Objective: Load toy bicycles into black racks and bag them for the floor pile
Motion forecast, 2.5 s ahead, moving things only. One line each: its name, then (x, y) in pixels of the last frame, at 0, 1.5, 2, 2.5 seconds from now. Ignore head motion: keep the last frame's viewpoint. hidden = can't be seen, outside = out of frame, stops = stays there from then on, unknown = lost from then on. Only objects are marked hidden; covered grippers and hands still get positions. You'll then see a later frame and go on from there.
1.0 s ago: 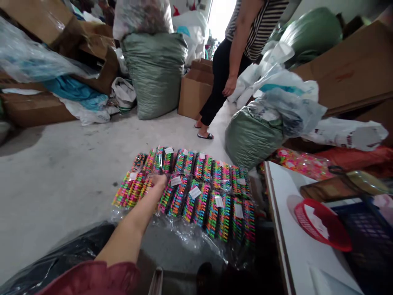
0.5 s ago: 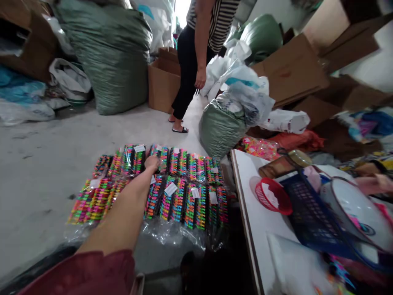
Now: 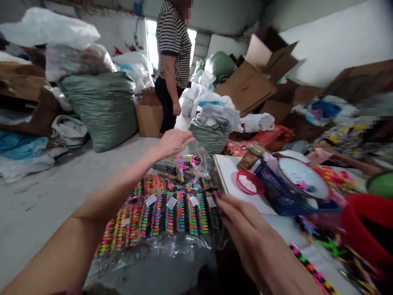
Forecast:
clear bag of racked toy bicycles: (180, 167) hidden outside outside

